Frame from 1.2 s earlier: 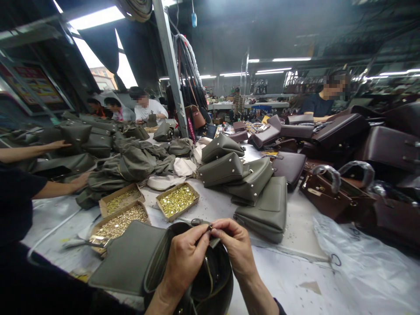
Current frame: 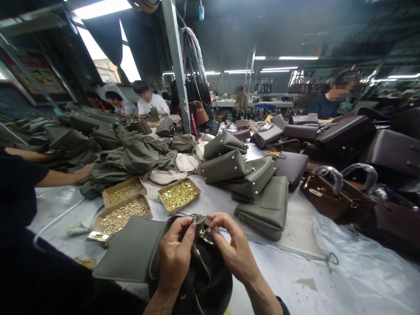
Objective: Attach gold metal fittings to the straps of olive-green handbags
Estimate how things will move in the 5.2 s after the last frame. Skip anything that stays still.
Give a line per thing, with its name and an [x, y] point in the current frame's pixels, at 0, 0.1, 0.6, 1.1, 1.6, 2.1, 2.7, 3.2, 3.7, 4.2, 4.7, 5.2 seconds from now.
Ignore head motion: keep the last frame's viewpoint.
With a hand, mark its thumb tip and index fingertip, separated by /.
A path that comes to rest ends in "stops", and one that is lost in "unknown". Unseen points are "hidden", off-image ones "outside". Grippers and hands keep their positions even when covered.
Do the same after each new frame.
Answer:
olive-green handbag with flap and gold clasp: [180, 267] [181, 266] [176, 269] [178, 268] [178, 270] [181, 266] [184, 265] [185, 264] [193, 263] stops
left hand: [195, 224]/[195, 223] [196, 224]/[195, 223] [187, 233]/[189, 236] [198, 243]/[199, 250] [193, 232]/[191, 230] [199, 231]/[199, 227] [205, 229]/[204, 227] [204, 227]/[204, 226] [204, 227]/[203, 226] [203, 226]/[203, 226] [203, 223]/[202, 226] [202, 226]/[200, 229]
right hand: [214, 229]/[213, 229] [215, 227]/[213, 228] [211, 233]/[199, 240] [206, 224]/[206, 225] [197, 225]/[196, 218] [204, 212]/[201, 204] [205, 211]/[205, 212] [207, 215]/[205, 214] [207, 216]/[204, 215] stops

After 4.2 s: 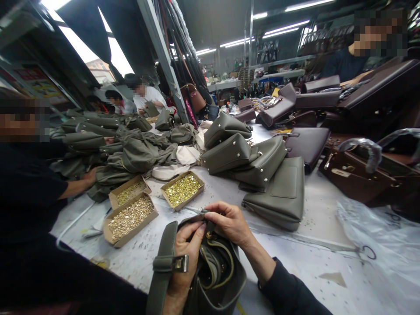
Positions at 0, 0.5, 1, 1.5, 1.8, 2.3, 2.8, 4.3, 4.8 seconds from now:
olive-green handbag with flap and gold clasp: [198, 267] [198, 268] [197, 268] [196, 270] [194, 272] [195, 275] [191, 276] [193, 279] [193, 280]
left hand: [204, 225]/[205, 223] [204, 223]/[205, 224] [204, 225]/[202, 227] [203, 226]/[200, 227] [202, 227]/[200, 228] [203, 230]/[202, 232] [200, 228]/[200, 231] [200, 229]/[200, 232] [196, 229]/[197, 232]
right hand: [206, 215]/[205, 213] [206, 217]/[205, 213] [206, 217]/[204, 214] [205, 218]/[203, 214] [204, 220]/[202, 216] [204, 221]/[203, 219] [204, 221]/[202, 219] [203, 222]/[202, 220] [202, 225]/[201, 222]

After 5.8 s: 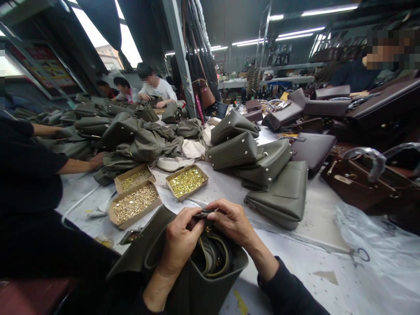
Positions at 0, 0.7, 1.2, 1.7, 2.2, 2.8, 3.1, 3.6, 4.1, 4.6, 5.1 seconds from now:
olive-green handbag with flap and gold clasp: [192, 264] [191, 266] [192, 267] [191, 263] [189, 259] [190, 262] [189, 261] [190, 261] [190, 255] [188, 250] [192, 247]
left hand: [201, 218]/[204, 212] [200, 219]/[202, 217] [202, 218]/[206, 214] [206, 214]/[207, 213] [209, 213]/[206, 213] [205, 213]/[205, 209] [208, 212]/[207, 209] [206, 212]/[205, 213] [204, 205]/[199, 208] [201, 205]/[193, 206] [196, 204]/[194, 207]
right hand: [208, 216]/[206, 212] [204, 222]/[203, 213] [210, 223]/[208, 212] [211, 215]/[209, 207] [214, 214]/[210, 204] [212, 218]/[209, 207] [212, 211]/[208, 206] [209, 216]/[206, 206] [207, 216]/[205, 206] [202, 214]/[202, 204] [200, 207]/[196, 201]

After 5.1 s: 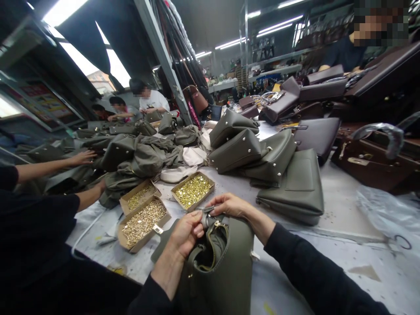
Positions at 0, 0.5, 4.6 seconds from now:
left hand: [207, 213]/[205, 217] [214, 216]/[205, 227] unknown
right hand: [211, 217]/[206, 210] [212, 220]/[207, 214] [157, 239]/[165, 242]

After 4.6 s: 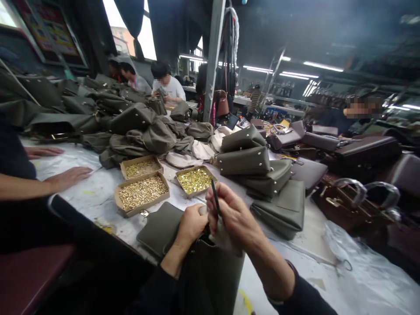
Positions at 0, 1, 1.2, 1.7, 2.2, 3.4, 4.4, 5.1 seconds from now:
olive-green handbag with flap and gold clasp: hidden [213, 257] [209, 257] [226, 272] [219, 276] [219, 266] [224, 270] [224, 269]
slim metal hand tool: [216, 201] [226, 248] [228, 258] [239, 220] hidden hidden hidden [275, 205]
right hand: [206, 197]/[205, 203] [249, 236]/[236, 238] [233, 272]/[236, 260] [235, 241]/[240, 226] [226, 231]/[228, 237] [227, 239]/[230, 230] [236, 221]/[231, 218] [278, 201]/[263, 200]

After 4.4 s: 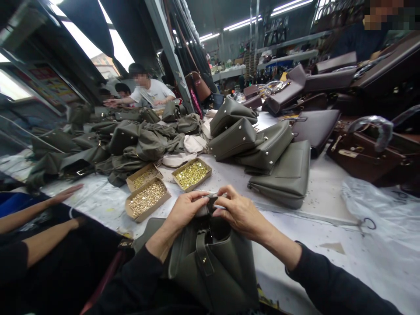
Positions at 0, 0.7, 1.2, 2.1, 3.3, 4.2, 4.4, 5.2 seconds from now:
olive-green handbag with flap and gold clasp: [209, 258] [213, 255] [217, 261] [230, 251] [231, 254] [233, 260] [234, 259] [235, 253]
slim metal hand tool: hidden [258, 182] hidden hidden [218, 221] hidden hidden hidden
left hand: [210, 199]/[212, 195] [206, 200]/[206, 196] [210, 207]/[210, 202] [218, 207]/[212, 204] [213, 213]/[204, 210] [209, 216]/[202, 212] [209, 216]/[202, 212] [212, 213]/[203, 212]
right hand: [214, 210]/[214, 207] [259, 178]/[246, 180] [224, 221]/[219, 220] [231, 220]/[225, 223] [225, 224]/[224, 227] [227, 227]/[224, 230] [227, 225]/[225, 228] [223, 229]/[221, 235]

